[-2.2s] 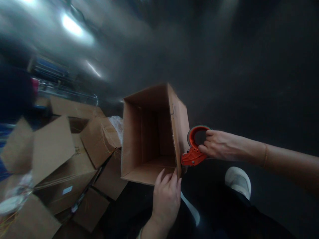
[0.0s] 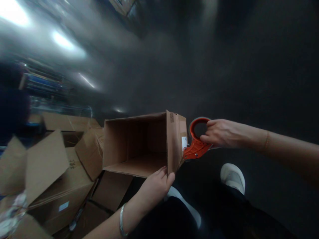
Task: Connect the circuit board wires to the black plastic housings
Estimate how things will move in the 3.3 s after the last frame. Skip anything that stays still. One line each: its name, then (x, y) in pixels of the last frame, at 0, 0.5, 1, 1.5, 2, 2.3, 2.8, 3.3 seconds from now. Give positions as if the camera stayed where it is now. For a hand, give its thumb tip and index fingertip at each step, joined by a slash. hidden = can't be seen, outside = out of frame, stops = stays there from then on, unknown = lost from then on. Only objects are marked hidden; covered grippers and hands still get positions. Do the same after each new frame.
open cardboard box: (146, 144) (142, 144) (142, 132) (141, 132) (140, 135) (140, 134) (146, 135) (148, 133)
orange tape dispenser: (198, 140) (206, 114) (196, 128) (198, 131) (201, 122) (201, 123) (187, 131) (187, 129)
left hand: (167, 179)/(171, 179) (168, 169)/(157, 154) (146, 176)/(150, 172) (139, 183)/(146, 175) (168, 166)/(160, 152) (168, 156)/(168, 157) (158, 182)/(157, 185) (172, 170)/(167, 172)
right hand: (209, 143)/(209, 141) (211, 123)/(215, 121) (205, 135)/(207, 134) (207, 138)/(209, 136) (207, 132)/(211, 129) (207, 133)/(210, 130) (192, 141)/(193, 137) (191, 140)/(195, 135)

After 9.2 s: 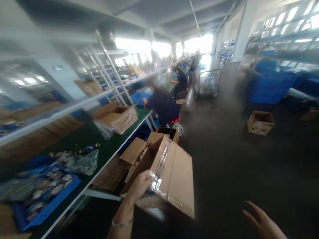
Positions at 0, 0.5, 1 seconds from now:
open cardboard box: (162, 178) (218, 109) (229, 93)
left hand: (156, 177)/(155, 178) (215, 111)/(215, 113) (226, 92)/(227, 92)
right hand: (241, 200)/(239, 188) (220, 111)/(222, 104) (247, 90)/(243, 94)

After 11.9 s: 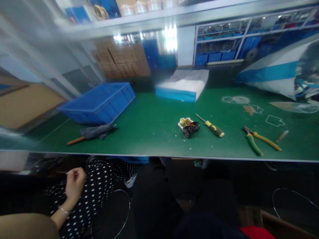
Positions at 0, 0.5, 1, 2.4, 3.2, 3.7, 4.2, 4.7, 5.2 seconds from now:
green and yellow pliers: (257, 139) (257, 139) (257, 139) (257, 139) (208, 146) (196, 144) (197, 142) stops
circuit board in white casing: (185, 123) (185, 123) (185, 123) (181, 142) (181, 142) (180, 141) stops

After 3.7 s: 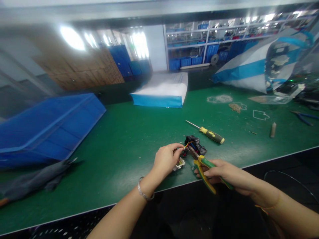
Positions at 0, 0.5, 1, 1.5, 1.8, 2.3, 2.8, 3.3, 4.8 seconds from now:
green and yellow pliers: (204, 166) (204, 163) (204, 161) (203, 160) (203, 160) (238, 134) (242, 140) stops
black plastic housing: (195, 145) (195, 145) (195, 145) (195, 145) (195, 145) (195, 145) (196, 142) (184, 124) (150, 138)
circuit board in white casing: (179, 163) (178, 163) (178, 163) (178, 163) (178, 163) (177, 166) (175, 157) (183, 159) (183, 159)
left hand: (182, 149)/(184, 148) (182, 149)/(185, 148) (182, 150)/(185, 149) (181, 150)/(186, 149) (181, 150)/(186, 150) (185, 160)/(181, 149) (180, 159)/(183, 156) (174, 129)/(166, 108) (150, 130)/(152, 129)
right hand: (205, 174)/(200, 172) (201, 169)/(200, 170) (199, 166)/(206, 170) (198, 163)/(203, 170) (197, 165)/(203, 170) (232, 137)/(239, 127) (198, 143)/(198, 142) (189, 130)/(181, 125) (176, 135)/(172, 139)

